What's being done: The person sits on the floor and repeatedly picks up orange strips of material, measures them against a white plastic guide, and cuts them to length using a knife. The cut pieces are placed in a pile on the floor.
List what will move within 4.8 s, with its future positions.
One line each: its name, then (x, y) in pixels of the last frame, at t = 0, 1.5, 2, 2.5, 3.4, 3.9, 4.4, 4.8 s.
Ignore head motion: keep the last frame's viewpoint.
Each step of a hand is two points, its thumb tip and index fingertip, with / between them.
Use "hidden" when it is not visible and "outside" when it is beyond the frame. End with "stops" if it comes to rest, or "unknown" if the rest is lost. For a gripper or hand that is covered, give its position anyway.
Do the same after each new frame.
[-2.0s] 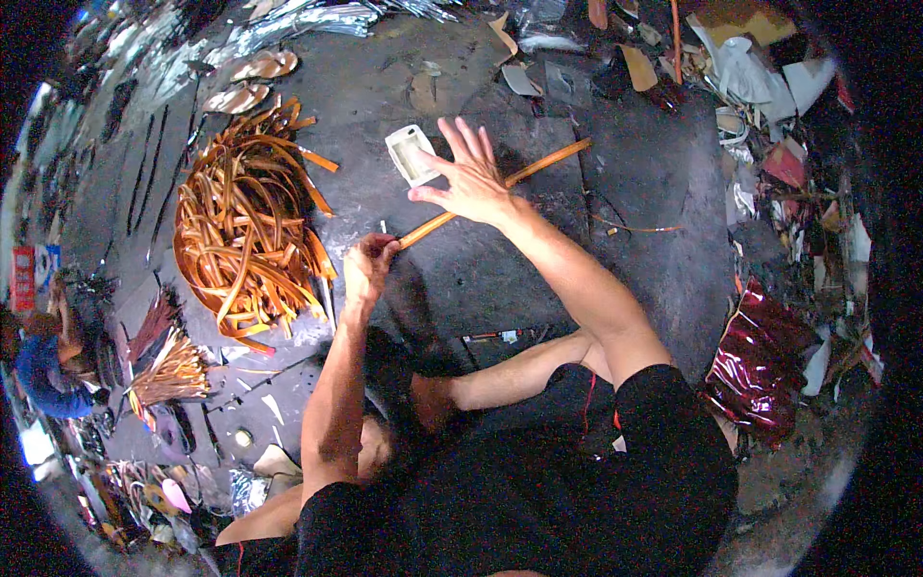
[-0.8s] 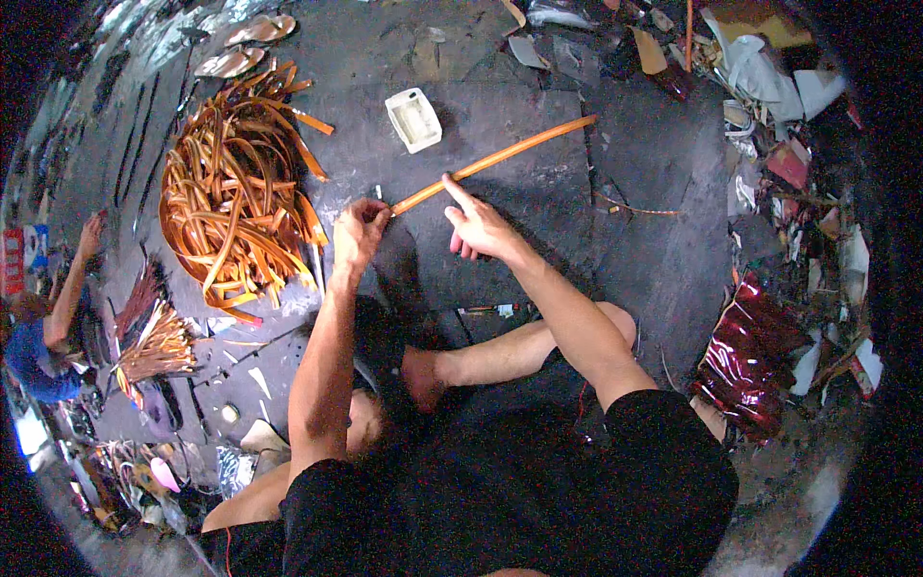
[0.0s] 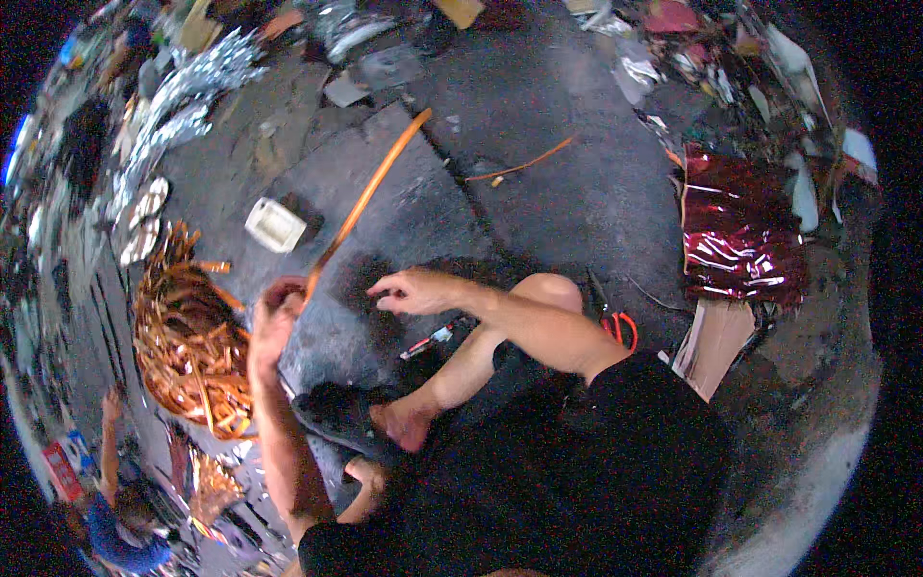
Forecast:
orange strip: (362, 202) (647, 173) stops
orange strip: hidden hidden hidden hidden (284, 326) (331, 292) (329, 269) (331, 267)
left hand: (296, 298)/(305, 290) (538, 176)/(522, 183) (217, 300)/(217, 296) (165, 307)/(158, 314) (259, 337)/(257, 341) (306, 319)/(312, 319) (321, 286)/(322, 285) (321, 286)/(322, 287)
right hand: (381, 307)/(372, 295) (379, 240)/(378, 229) (378, 299)/(352, 263) (353, 288)/(335, 253) (289, 313)/(277, 304) (397, 223)/(382, 210) (314, 238)/(302, 204) (281, 255)/(280, 217)

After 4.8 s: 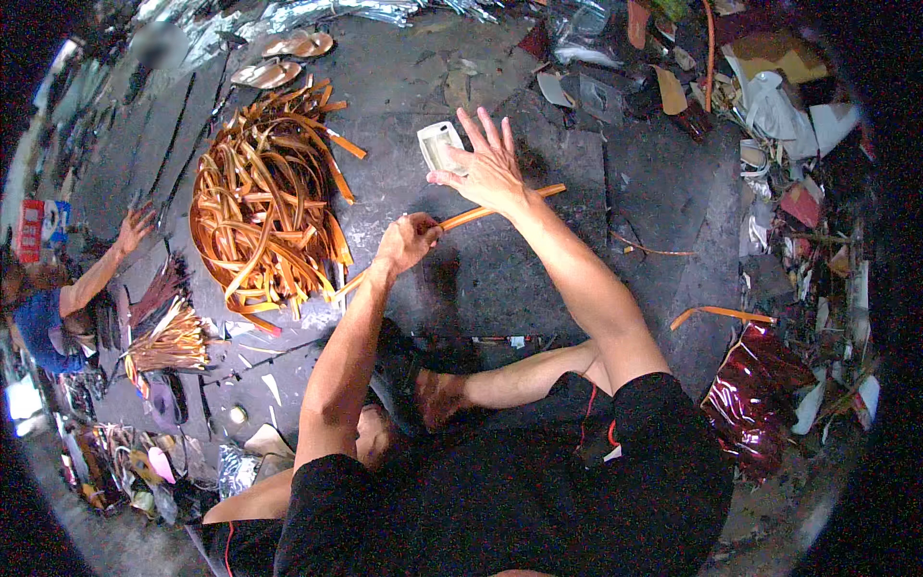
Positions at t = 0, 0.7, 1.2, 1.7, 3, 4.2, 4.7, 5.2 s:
orange strip: (456, 221) (457, 219) (458, 216) (456, 223) (431, 229) (485, 196) (488, 194) (473, 204)
left hand: (437, 231)/(433, 233) (435, 230)/(432, 225) (427, 231)/(425, 228) (436, 235)/(436, 228) (414, 243)/(413, 232) (429, 237)/(429, 228) (421, 239)/(419, 230) (367, 229)/(369, 221)
right hand: (434, 181)/(448, 148) (482, 159)/(490, 150) (559, 214)/(558, 189) (462, 198)/(475, 176) (434, 217)/(438, 197) (521, 224)/(521, 196) (504, 213)/(503, 186) (394, 294)/(371, 263)

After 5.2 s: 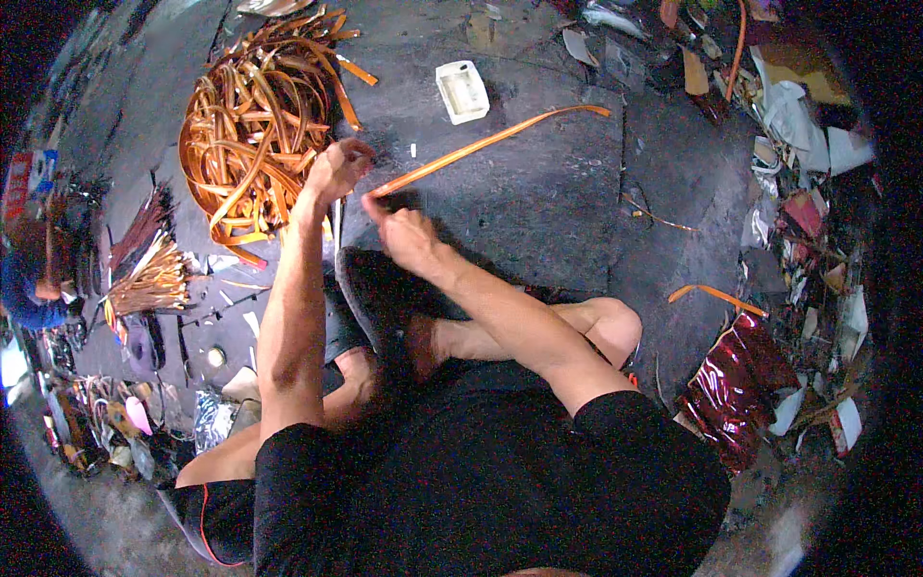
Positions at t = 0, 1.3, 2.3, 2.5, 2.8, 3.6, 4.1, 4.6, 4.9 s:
orange strip: (482, 143) (799, 259) (718, 255) stops
orange strip: hidden hidden hidden hidden hidden (459, 164) (461, 155) (492, 152) (471, 157)
left hand: (367, 160)/(369, 153) (854, 244)/(843, 241) (504, 107)/(499, 101) (285, 80)/(275, 90) (219, 103)/(207, 120) (443, 147)/(429, 134) (402, 164)/(394, 168) (471, 161)/(469, 170) (432, 173)/(434, 171)
right hand: (390, 231)/(367, 197) (554, 169)/(553, 158) (510, 193)/(540, 146) (504, 200)/(529, 155) (519, 194)/(536, 152) (472, 123)/(445, 91) (568, 142)/(566, 122) (525, 154)/(510, 129) (549, 134)/(546, 112)

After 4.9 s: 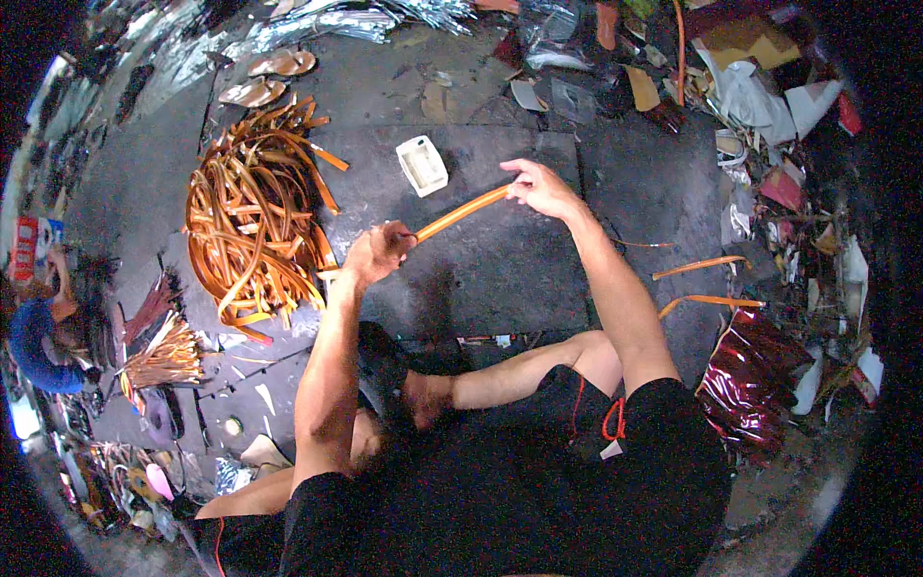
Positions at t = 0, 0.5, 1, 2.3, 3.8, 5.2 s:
orange strip: (440, 225) (438, 221) (442, 222) (443, 225) (456, 202) (472, 196)
left hand: (406, 246)/(408, 244) (428, 227)/(423, 225) (425, 236)/(428, 228) (430, 232)/(432, 226) (392, 251)/(393, 245) (347, 238)/(346, 237)
right hand: (508, 190)/(502, 169) (421, 197)/(426, 160) (415, 193)/(425, 161) (428, 204)/(439, 173) (413, 231)/(419, 214) (384, 281)/(373, 252)

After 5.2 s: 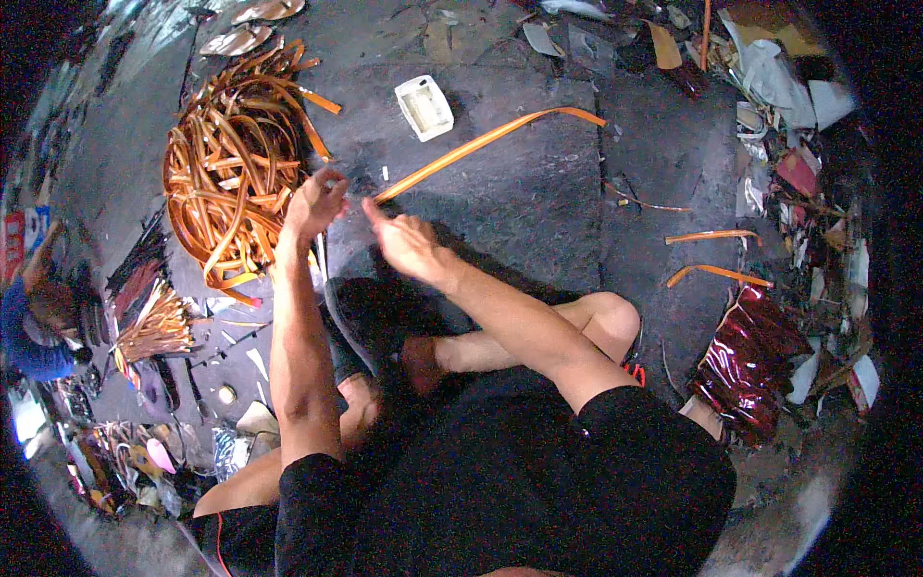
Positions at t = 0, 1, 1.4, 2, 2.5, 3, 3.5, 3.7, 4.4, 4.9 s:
orange strip: (480, 141) (462, 123) (481, 125) (639, 176) (710, 213) stops
orange strip: hidden hidden hidden hidden hidden hidden hidden (159, 125) (424, 207) (408, 199)
left hand: (342, 186)/(340, 185) (374, 192)/(369, 182) (402, 167)/(400, 165) (809, 167)/(802, 170) (668, 197)/(657, 187) (365, 131)/(368, 125) (230, 131)/(217, 141) (145, 107)/(153, 108) (401, 209)/(394, 213) (372, 214)/(367, 215)
right hand: (381, 232)/(370, 200) (510, 196)/(508, 181) (495, 208)/(497, 190) (540, 184)/(543, 171) (533, 193)/(532, 183) (510, 190)/(526, 146) (516, 179)/(522, 151) (520, 174)/(523, 148) (479, 209)/(464, 183) (539, 186)/(532, 167)

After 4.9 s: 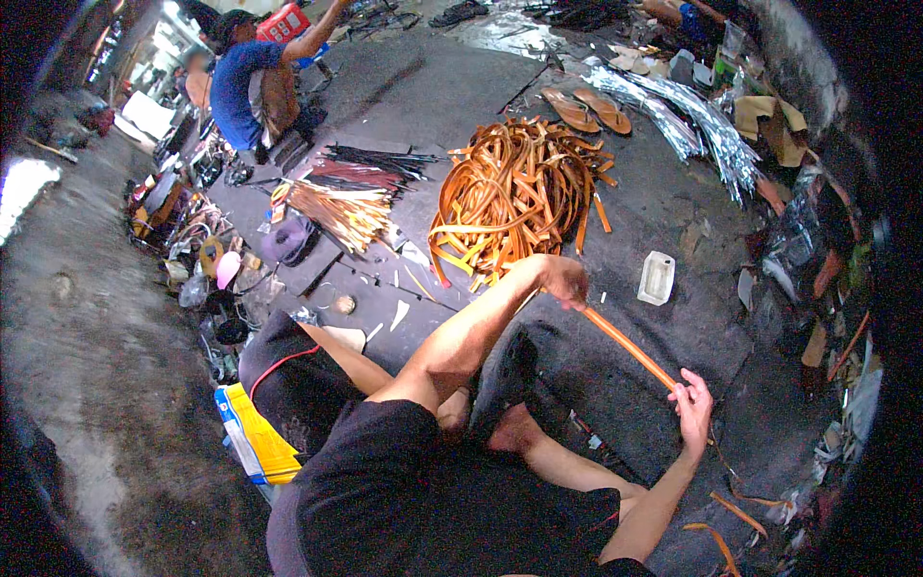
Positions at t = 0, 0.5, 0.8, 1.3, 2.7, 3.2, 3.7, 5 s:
orange strip: (603, 325) (592, 342) (591, 338) (596, 338) (592, 338) (593, 338) (594, 337) (629, 330)
left hand: (578, 312)/(572, 309) (554, 323)/(542, 322) (550, 317)/(545, 321) (551, 316)/(545, 321) (554, 320)/(544, 322) (554, 322)/(545, 321) (552, 317)/(543, 322) (596, 319)/(597, 317)
right hand: (677, 386)/(682, 371) (676, 390)/(684, 375) (678, 382)/(689, 368) (685, 384)/(696, 366) (684, 381)/(694, 366) (683, 381)/(694, 367) (689, 384)/(696, 368) (683, 321)/(702, 306)

